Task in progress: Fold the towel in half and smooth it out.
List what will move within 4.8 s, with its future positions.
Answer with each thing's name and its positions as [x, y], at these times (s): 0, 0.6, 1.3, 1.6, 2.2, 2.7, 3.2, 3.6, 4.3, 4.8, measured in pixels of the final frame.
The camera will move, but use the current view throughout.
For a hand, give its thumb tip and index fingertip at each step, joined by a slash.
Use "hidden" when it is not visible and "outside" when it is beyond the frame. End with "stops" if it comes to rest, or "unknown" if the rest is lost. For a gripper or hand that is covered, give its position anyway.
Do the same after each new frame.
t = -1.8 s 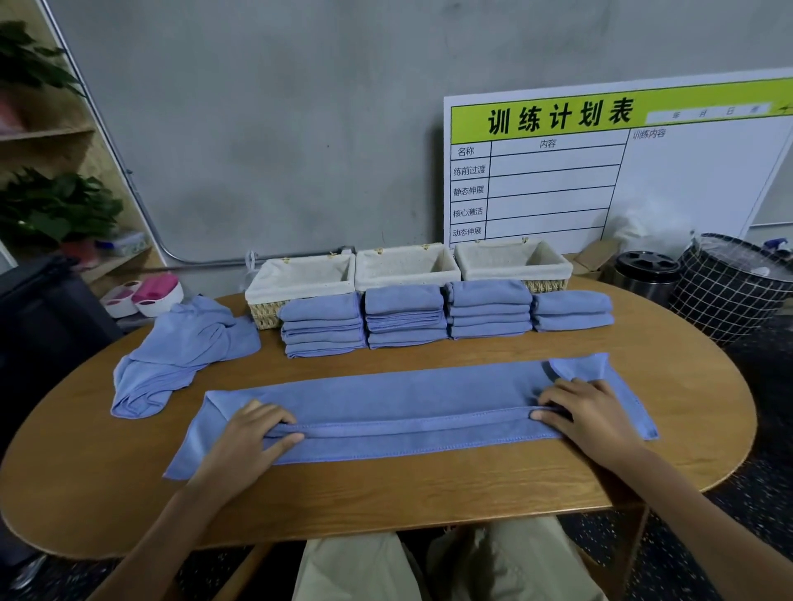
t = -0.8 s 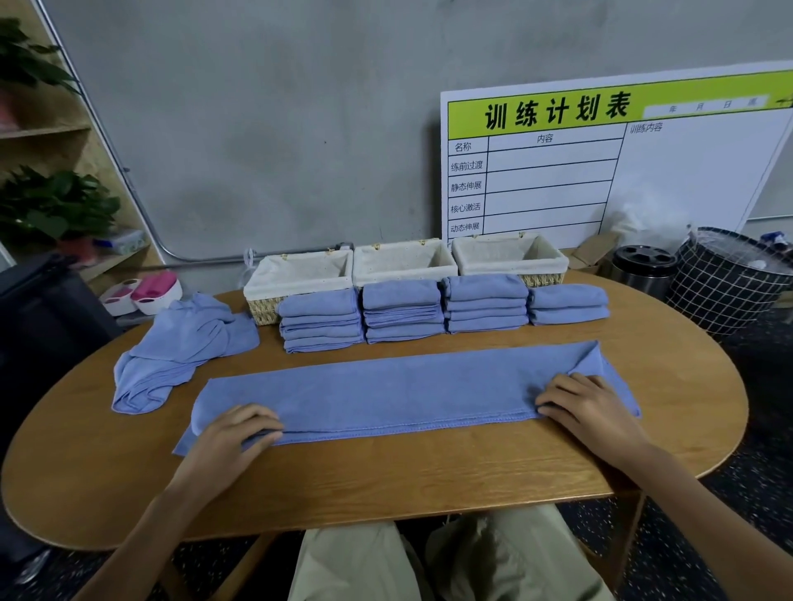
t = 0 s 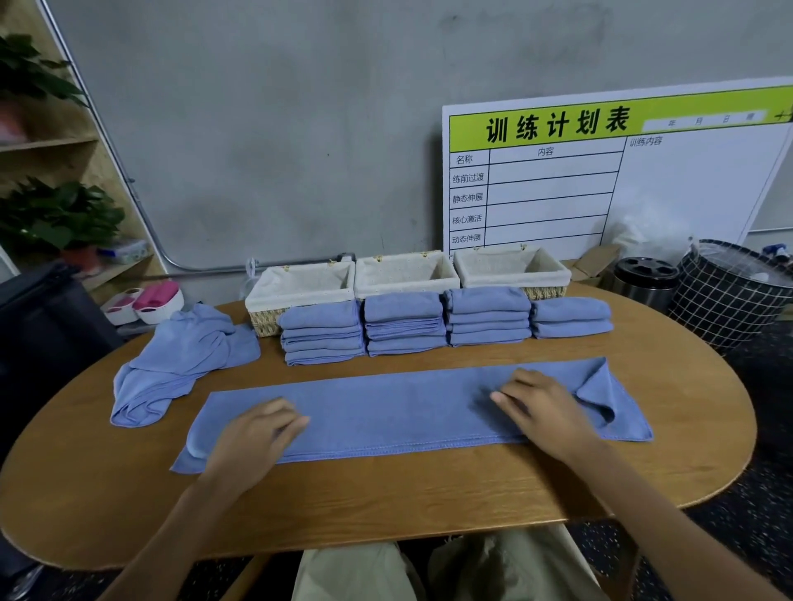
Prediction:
blue towel: [409, 413] [408, 413] [402, 412] [401, 413] [410, 413] [412, 413] [420, 412] stops
left hand: [303, 415]/[302, 431] [258, 433]/[241, 403] [193, 425]/[195, 409] [195, 435]/[196, 415] [295, 424]/[277, 391] [316, 417]/[313, 385] [404, 407]/[393, 379] [465, 414]/[458, 381] [494, 399]/[483, 367] [556, 366]/[546, 355]
right hand: [496, 390]/[503, 404] [414, 407]/[411, 377] [406, 408]/[410, 378] [409, 407]/[412, 379] [430, 405]/[434, 374] [456, 400]/[460, 369] [526, 403]/[523, 372] [586, 408]/[581, 380] [560, 378]/[563, 356] [596, 374]/[619, 353]

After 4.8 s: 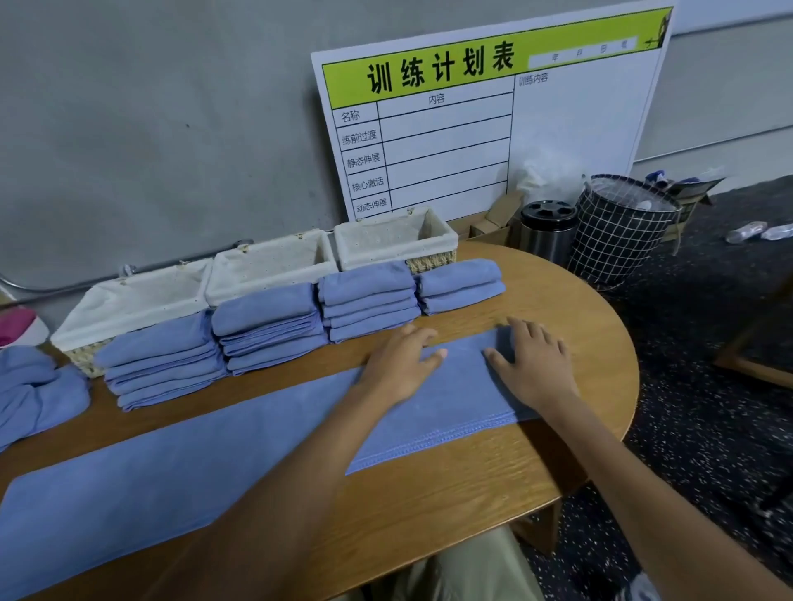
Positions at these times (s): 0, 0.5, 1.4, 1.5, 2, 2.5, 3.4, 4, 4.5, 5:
blue towel: [304, 436] [362, 418] [299, 434] [237, 455] [169, 475] [165, 481] [195, 471] [323, 418] [269, 434] [223, 442]
left hand: [443, 349]/[435, 335] [509, 331]/[505, 318] [281, 278]/[317, 275] [189, 268]/[252, 285] outside/[32, 403] [212, 448]/[213, 410] [194, 431]/[196, 386] [415, 340]/[421, 321] [275, 305]/[288, 286] [121, 350]/[176, 348]
right hand: [487, 347]/[510, 318] [504, 346]/[521, 305] [330, 340]/[340, 290] [256, 357]/[264, 303] outside [213, 436]/[240, 402] [291, 406]/[312, 411] [410, 385]/[422, 347] [309, 377]/[312, 332] [154, 472]/[148, 447]

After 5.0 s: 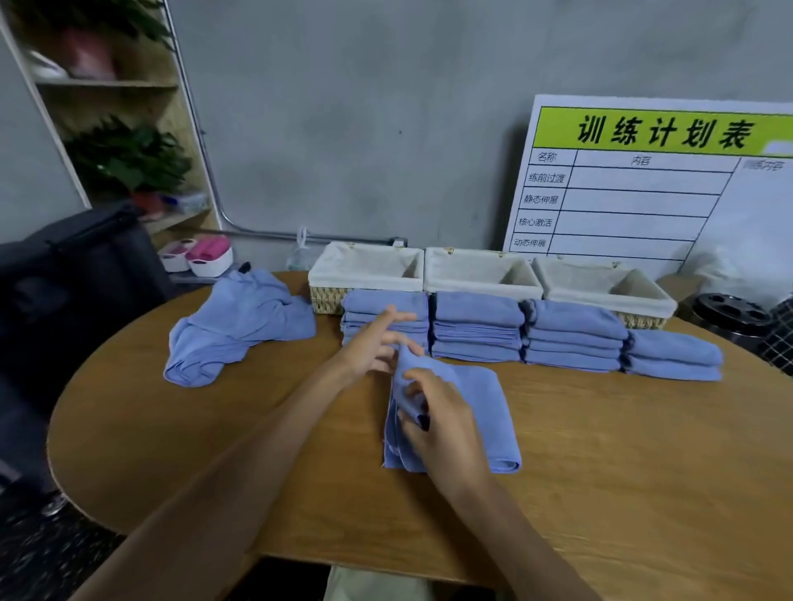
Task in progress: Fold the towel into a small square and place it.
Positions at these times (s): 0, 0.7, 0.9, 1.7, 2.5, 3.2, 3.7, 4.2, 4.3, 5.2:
blue towel: [452, 411] [450, 424] [448, 423] [459, 426] [472, 387] [475, 449] [466, 408] [465, 425] [464, 426] [460, 384]
left hand: [395, 304]/[420, 318] [459, 392]/[451, 360] [444, 385]/[435, 356] [442, 389]/[416, 397] [444, 336]/[442, 329] [457, 460]/[457, 392] [453, 419]/[433, 339] [449, 434]/[437, 403] [448, 436]/[437, 404] [453, 413]/[445, 378]
right hand: [403, 411]/[404, 389] [471, 404]/[470, 373] [464, 400]/[486, 372] [485, 404]/[505, 399] [484, 341]/[490, 322] [486, 448]/[488, 402] [475, 406]/[496, 342] [490, 427]/[485, 398] [495, 426]/[485, 400] [484, 395]/[480, 367]

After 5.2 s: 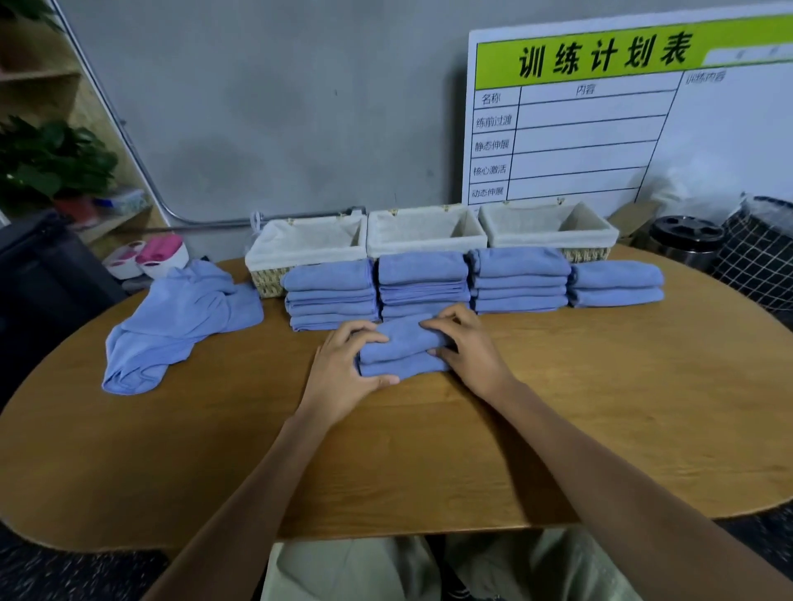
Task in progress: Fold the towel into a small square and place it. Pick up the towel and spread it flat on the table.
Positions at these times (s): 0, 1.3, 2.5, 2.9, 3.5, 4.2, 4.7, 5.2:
blue towel: [404, 347] [554, 300] [604, 270] [600, 271] [616, 262] stops
blue towel: [192, 302] [192, 302] [192, 302] [192, 302] [192, 302] [192, 302] [190, 300] [263, 353]
left hand: [401, 376]/[390, 343] [533, 286]/[508, 269] [587, 256]/[580, 256] [576, 260]/[570, 270] [380, 327]/[382, 333] [262, 335]/[269, 329] [196, 322]/[209, 325] [350, 383]/[350, 393]
right hand: [435, 353]/[428, 326] [580, 268]/[603, 269] [616, 255]/[631, 261] [628, 251]/[633, 266] [499, 321]/[499, 320] [374, 344]/[373, 342] [346, 343]/[345, 342] [345, 351]/[338, 366]

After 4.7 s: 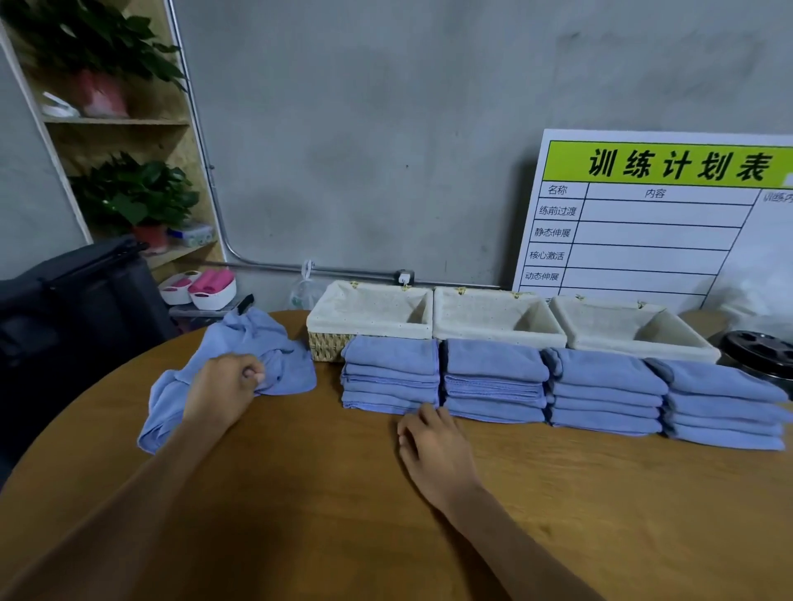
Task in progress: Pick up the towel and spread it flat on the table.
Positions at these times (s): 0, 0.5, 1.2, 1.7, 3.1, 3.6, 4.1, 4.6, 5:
blue towel: [245, 353] [321, 439] [457, 448] [462, 353] [430, 210] [471, 462] [498, 471] [516, 466] [529, 462]
left hand: [247, 379]/[261, 385] [418, 501]/[417, 514] [538, 383]/[561, 357] [586, 191]/[585, 207] outside [279, 298]/[279, 300] [550, 311]/[548, 327] [461, 210]/[441, 221] [389, 153]/[380, 155]
right hand: [403, 434]/[401, 430] [410, 451]/[398, 467] [547, 379]/[537, 388] [555, 279]/[556, 295] [536, 219]/[588, 255] [584, 359]/[624, 357] [561, 310]/[572, 314] [567, 292]/[576, 304] [554, 274]/[557, 285]

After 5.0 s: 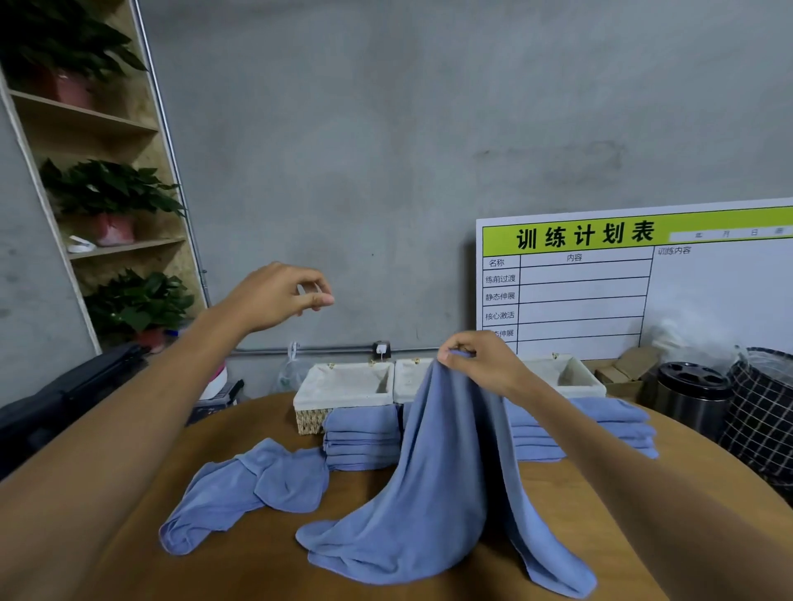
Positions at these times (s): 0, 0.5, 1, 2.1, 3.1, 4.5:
blue towel: [444, 483] [401, 421] [391, 388] [448, 394] [460, 581] [459, 576]
left hand: [332, 301]/[328, 301] [390, 303]/[383, 308] [335, 267]/[311, 274] [319, 311]/[301, 317] [351, 480]/[329, 487] [361, 521]/[352, 483]
right hand: [442, 357]/[444, 364] [388, 287]/[389, 292] [443, 284]/[451, 298] [536, 305]/[599, 316] [516, 467]/[552, 471] [540, 482]/[539, 475]

